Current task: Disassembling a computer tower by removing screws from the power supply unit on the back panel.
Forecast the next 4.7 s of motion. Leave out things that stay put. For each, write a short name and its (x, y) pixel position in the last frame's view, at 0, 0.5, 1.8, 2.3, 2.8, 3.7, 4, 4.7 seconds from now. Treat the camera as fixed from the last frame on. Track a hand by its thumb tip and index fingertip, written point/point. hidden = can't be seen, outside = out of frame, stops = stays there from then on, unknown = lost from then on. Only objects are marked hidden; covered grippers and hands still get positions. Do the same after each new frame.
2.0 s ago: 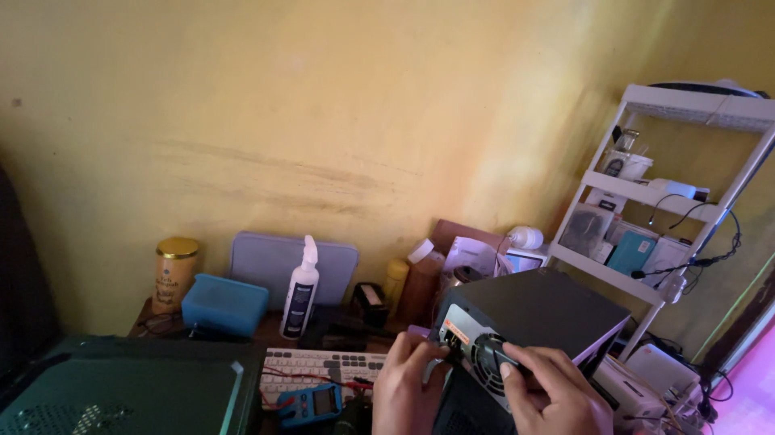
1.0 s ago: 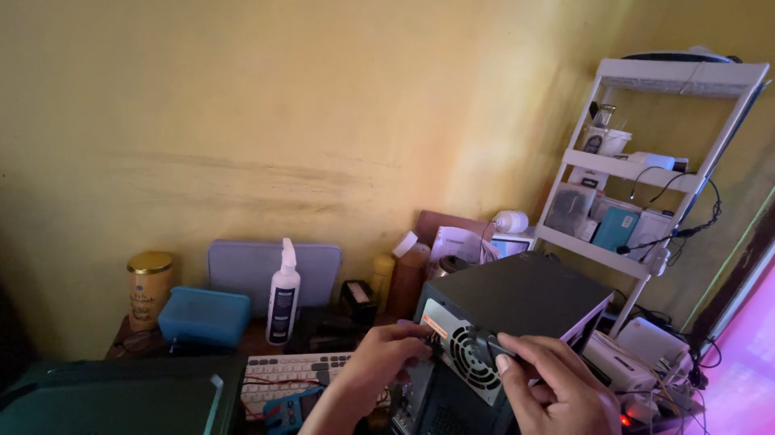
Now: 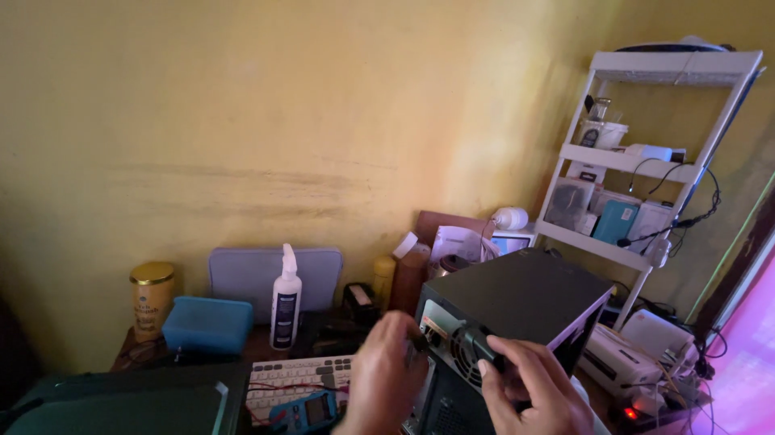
black computer tower: (503, 329) (491, 341) (481, 354) (506, 344) (495, 347) (493, 358) (493, 356) (491, 335)
black power plug adapter: (481, 346) (440, 313) (434, 312) hidden hidden (458, 295) (456, 296) (448, 295)
black power inlet socket: (424, 342) (434, 350) (443, 350) (436, 350) (438, 349) (429, 339) stops
left hand: (419, 353)/(411, 334) (449, 390)/(446, 387) (456, 401)/(450, 393) (450, 403)/(447, 390) (450, 400)/(445, 383) (410, 342)/(412, 330) (409, 344)/(407, 326) (422, 350)/(410, 339)
right hand: (485, 364)/(495, 340) (463, 323)/(455, 299) (436, 306)/(422, 293) (419, 330)/(409, 323) (430, 291)/(424, 277) (469, 283)/(467, 266) (466, 282)/(464, 264) (457, 285)/(454, 266)

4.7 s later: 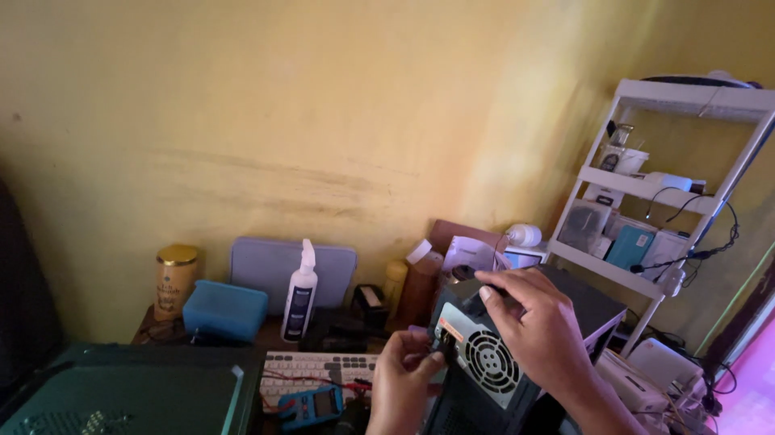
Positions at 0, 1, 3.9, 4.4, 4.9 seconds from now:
black power plug adapter: (477, 301) (519, 300) hidden hidden hidden
left hand: (439, 356)/(428, 344) (423, 339)/(422, 351) (445, 361)/(433, 344) (432, 355)/(429, 342) (425, 331)/(430, 336)
right hand: (487, 292)/(484, 273) (540, 284)/(524, 274) (593, 426)/(587, 409) (456, 324)/(440, 326) (462, 328)/(451, 330)

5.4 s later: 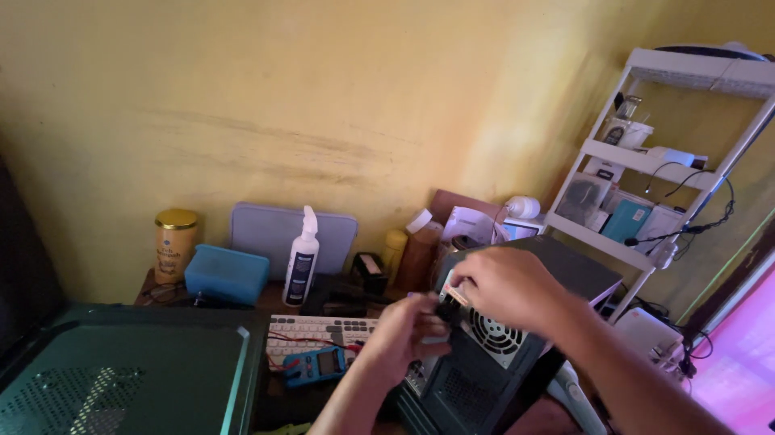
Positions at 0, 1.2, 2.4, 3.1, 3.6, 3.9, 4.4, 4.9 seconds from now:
left hand: (429, 302)/(437, 303) (445, 308)/(451, 317) (445, 306)/(448, 318) (429, 316)/(426, 320) (433, 308)/(434, 295) (432, 307)/(432, 293) (438, 317)/(431, 297) (433, 305)/(435, 301)
right hand: (460, 294)/(456, 288) (456, 327)/(445, 334) (453, 326)/(446, 330) (459, 348)/(431, 373) (464, 351)/(441, 339) (453, 358)/(438, 338) (447, 348)/(450, 321) (451, 348)/(452, 318)

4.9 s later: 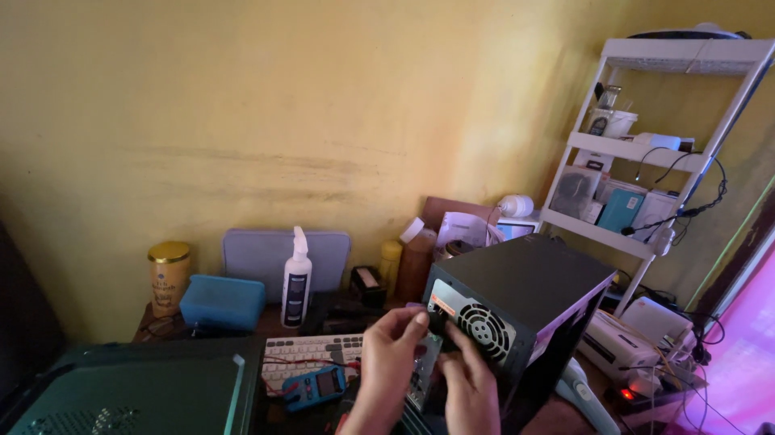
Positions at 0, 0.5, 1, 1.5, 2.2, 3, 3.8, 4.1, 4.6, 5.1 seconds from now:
black power plug adapter: hidden hidden hidden hidden hidden hidden hidden (436, 392) (449, 337) (434, 326)
left hand: (422, 316)/(425, 311) (420, 320)/(430, 312) (422, 318)/(428, 315) (434, 323)/(430, 317) (438, 320)/(430, 315) (424, 323)/(428, 316) (421, 320)/(424, 313) (428, 320)/(422, 314) (418, 301)/(418, 314) (416, 307)/(422, 316)
right hand: (445, 357)/(445, 326) (449, 338)/(450, 318) (450, 334)/(453, 332) (451, 334)/(452, 336) (450, 334)/(450, 338) (423, 304)/(419, 289) (457, 368)/(460, 354) (452, 397)/(442, 378) (448, 355)/(463, 339) (446, 336)/(457, 321)

